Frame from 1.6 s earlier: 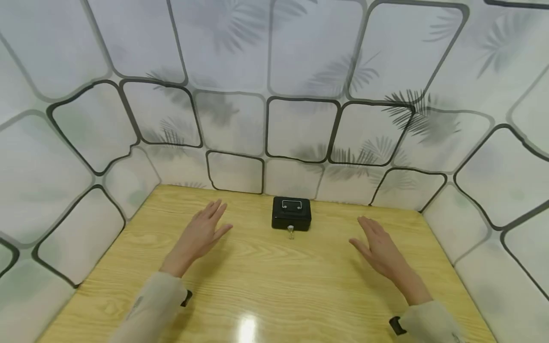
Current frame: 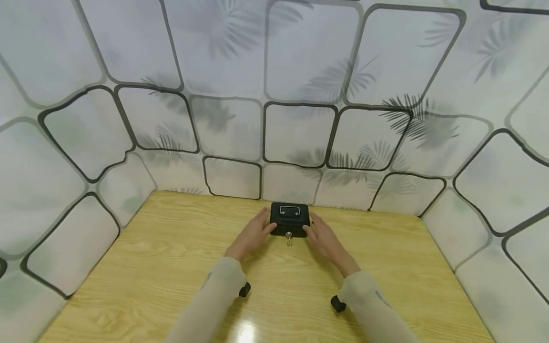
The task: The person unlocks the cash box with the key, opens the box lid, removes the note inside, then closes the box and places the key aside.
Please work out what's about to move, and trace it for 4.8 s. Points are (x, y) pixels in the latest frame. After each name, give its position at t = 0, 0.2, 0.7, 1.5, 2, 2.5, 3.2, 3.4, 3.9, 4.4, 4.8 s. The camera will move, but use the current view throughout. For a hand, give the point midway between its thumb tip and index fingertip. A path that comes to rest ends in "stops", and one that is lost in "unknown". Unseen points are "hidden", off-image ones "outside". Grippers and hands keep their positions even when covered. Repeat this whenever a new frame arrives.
black cash box: (290, 218) (290, 218) (290, 219) (289, 227) (288, 233) (287, 239) (286, 250) stops
small silver keys: (289, 236) (289, 236) (289, 237) (288, 246) (287, 253) (286, 260) (285, 272) stops
left hand: (273, 215) (276, 214) (276, 214) (275, 222) (274, 229) (272, 235) (271, 246) stops
right hand: (307, 218) (306, 218) (306, 219) (304, 228) (304, 235) (304, 240) (303, 253) (303, 255) (302, 256) (304, 258) (298, 270)

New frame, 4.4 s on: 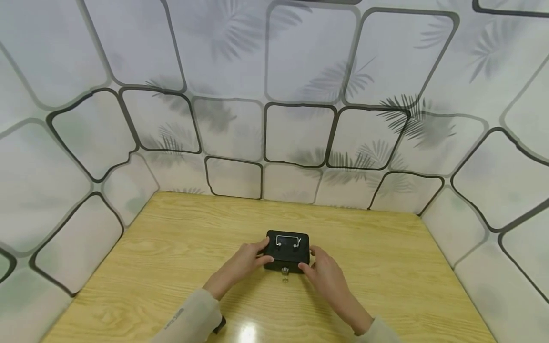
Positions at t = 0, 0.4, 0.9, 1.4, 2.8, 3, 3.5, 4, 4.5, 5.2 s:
right hand: (304, 256) (299, 267) (286, 280) (283, 280) (282, 279) (282, 279) (283, 280) (299, 282) (318, 255) (306, 248)

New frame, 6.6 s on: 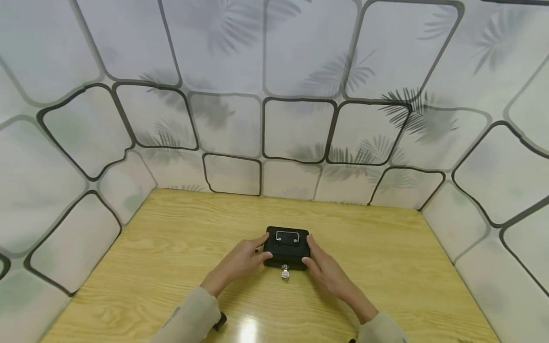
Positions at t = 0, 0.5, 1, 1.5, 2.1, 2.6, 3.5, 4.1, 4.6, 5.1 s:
left hand: (271, 243) (272, 230) (273, 218) (270, 214) (268, 217) (268, 223) (266, 238) stops
right hand: (306, 245) (308, 234) (306, 221) (308, 213) (311, 212) (315, 214) (306, 242) stops

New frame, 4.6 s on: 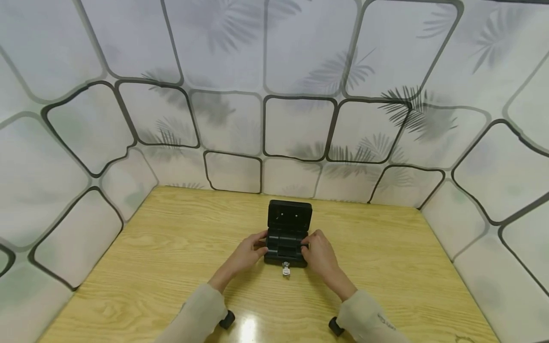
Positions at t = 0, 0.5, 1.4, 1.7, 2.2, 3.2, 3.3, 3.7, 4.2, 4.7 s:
black coin tray: (287, 243) (287, 244) (314, 238) (327, 238) (349, 231) hidden hidden (347, 220) stops
right hand: (302, 246) (304, 243) (331, 240) (343, 241) (363, 235) unknown

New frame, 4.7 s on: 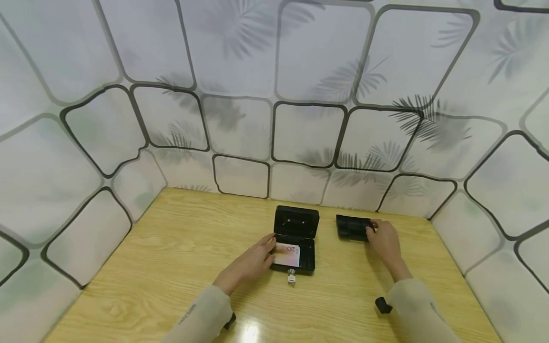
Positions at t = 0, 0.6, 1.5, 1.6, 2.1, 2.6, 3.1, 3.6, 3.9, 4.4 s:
right hand: (368, 224) (346, 222) (299, 247) (297, 248) (294, 253) (293, 254) (293, 245) (288, 254) (294, 255) (297, 250)

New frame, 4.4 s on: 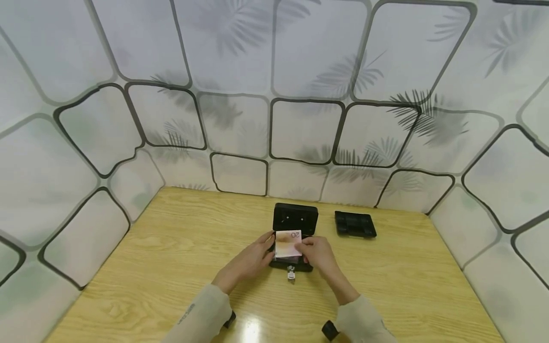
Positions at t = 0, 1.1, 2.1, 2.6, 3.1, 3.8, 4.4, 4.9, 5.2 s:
pink 20 banknote: (288, 243) (320, 222) (355, 241) (340, 248) (331, 250) (328, 251) stops
right hand: (296, 248) (328, 229) (364, 250) (351, 254) (342, 255) (339, 257) (338, 254) (329, 246) (313, 243)

